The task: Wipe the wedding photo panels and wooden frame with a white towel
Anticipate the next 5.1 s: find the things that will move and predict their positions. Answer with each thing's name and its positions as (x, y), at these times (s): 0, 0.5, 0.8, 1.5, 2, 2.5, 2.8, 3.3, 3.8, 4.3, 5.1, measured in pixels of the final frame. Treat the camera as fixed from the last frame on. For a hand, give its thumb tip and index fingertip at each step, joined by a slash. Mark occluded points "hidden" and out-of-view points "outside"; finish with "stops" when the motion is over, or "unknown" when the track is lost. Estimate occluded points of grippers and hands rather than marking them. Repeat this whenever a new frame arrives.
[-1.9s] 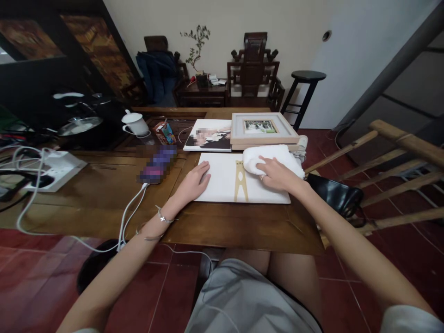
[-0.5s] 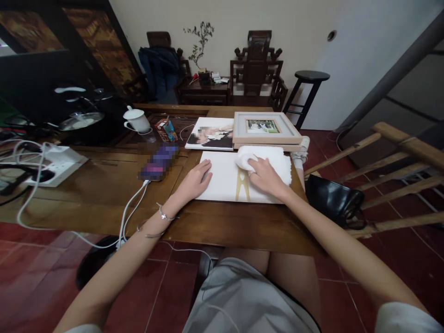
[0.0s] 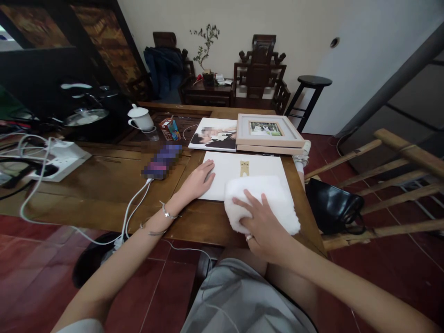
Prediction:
folded white towel: (261, 203) (253, 172) (247, 169) (245, 183) (235, 166) (237, 194) (250, 172) (224, 154) (263, 159) (286, 189) (276, 160)
left hand: (215, 174)/(217, 166) (215, 174)/(217, 166) (215, 174)/(217, 166) (214, 174)/(216, 166) (210, 162)/(214, 159) (206, 160)/(211, 155) (215, 172)/(219, 167) stops
right hand: (253, 235)/(237, 229) (240, 187)/(229, 181) (233, 185)/(223, 178) (231, 201)/(219, 196) (223, 183)/(212, 178) (234, 223)/(223, 224) (238, 189)/(229, 188) (210, 157)/(206, 158) (253, 153)/(244, 154) (282, 209)/(272, 209) (271, 170)/(265, 172)

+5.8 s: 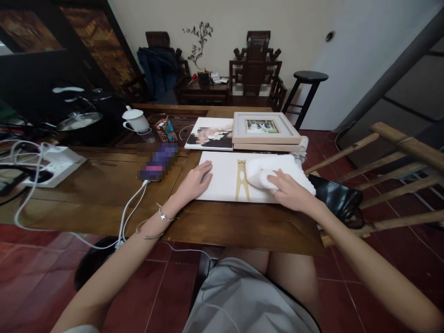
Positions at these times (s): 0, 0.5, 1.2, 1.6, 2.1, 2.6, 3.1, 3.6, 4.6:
folded white towel: (279, 174) (286, 193) (273, 157) (283, 185) (280, 183) (256, 162) (255, 204) (250, 173) (246, 194)
right hand: (274, 189)/(264, 188) (281, 211)/(271, 212) (265, 165)/(260, 167) (277, 205)/(268, 206) (276, 194)/(271, 196) (243, 175)/(235, 171) (240, 236)/(225, 226) (236, 191)/(226, 186) (231, 217)/(219, 211)

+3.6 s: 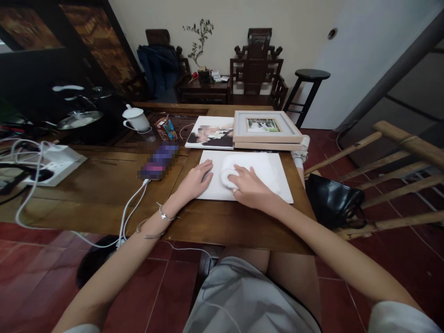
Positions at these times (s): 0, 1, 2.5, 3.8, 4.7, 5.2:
folded white towel: (250, 172) (247, 194) (231, 165) hidden (281, 175) (275, 161)
left hand: (214, 173)/(216, 166) (213, 174)/(216, 166) (202, 159)/(209, 152) (214, 175)/(219, 168) stops
right hand: (237, 190)/(226, 185) (232, 216)/(220, 210) (220, 183)/(209, 180) unknown

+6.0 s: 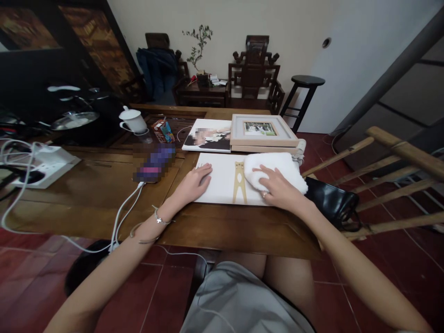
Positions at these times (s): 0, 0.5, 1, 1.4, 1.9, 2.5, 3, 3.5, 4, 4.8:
folded white towel: (274, 173) (273, 165) (288, 205) (274, 165) (273, 167) (282, 195) (252, 162) (253, 204) (250, 165) (249, 197)
right hand: (266, 193)/(258, 191) (261, 181)/(254, 178) (283, 231)/(270, 231) (263, 176)/(257, 176) (262, 178)/(256, 179) (277, 213)/(270, 212) (248, 179)/(234, 172) (241, 232)/(228, 225) (243, 183)/(228, 176) (237, 224)/(222, 218)

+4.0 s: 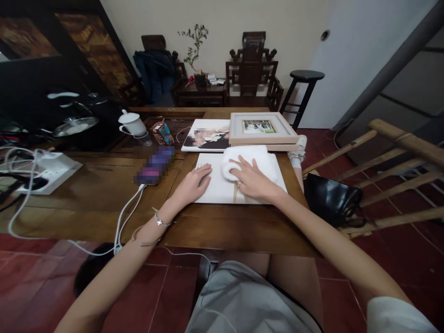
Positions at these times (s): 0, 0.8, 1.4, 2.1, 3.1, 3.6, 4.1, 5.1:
folded white towel: (250, 164) (250, 196) (241, 169) (241, 170) (241, 172) (219, 155) (236, 156) (274, 159)
right hand: (243, 182)/(229, 176) (238, 224)/(224, 218) (229, 189)/(219, 184) (232, 188)/(219, 182) (233, 188)/(225, 191) (203, 159)/(197, 160) unknown

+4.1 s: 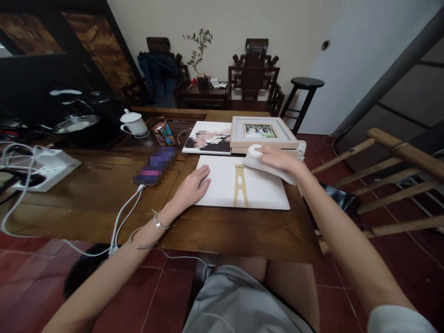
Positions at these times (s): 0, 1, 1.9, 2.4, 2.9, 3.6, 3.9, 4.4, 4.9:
folded white towel: (236, 159) (274, 164) (284, 197) (272, 162) (287, 207) (260, 164) (250, 178) (250, 194) (244, 168)

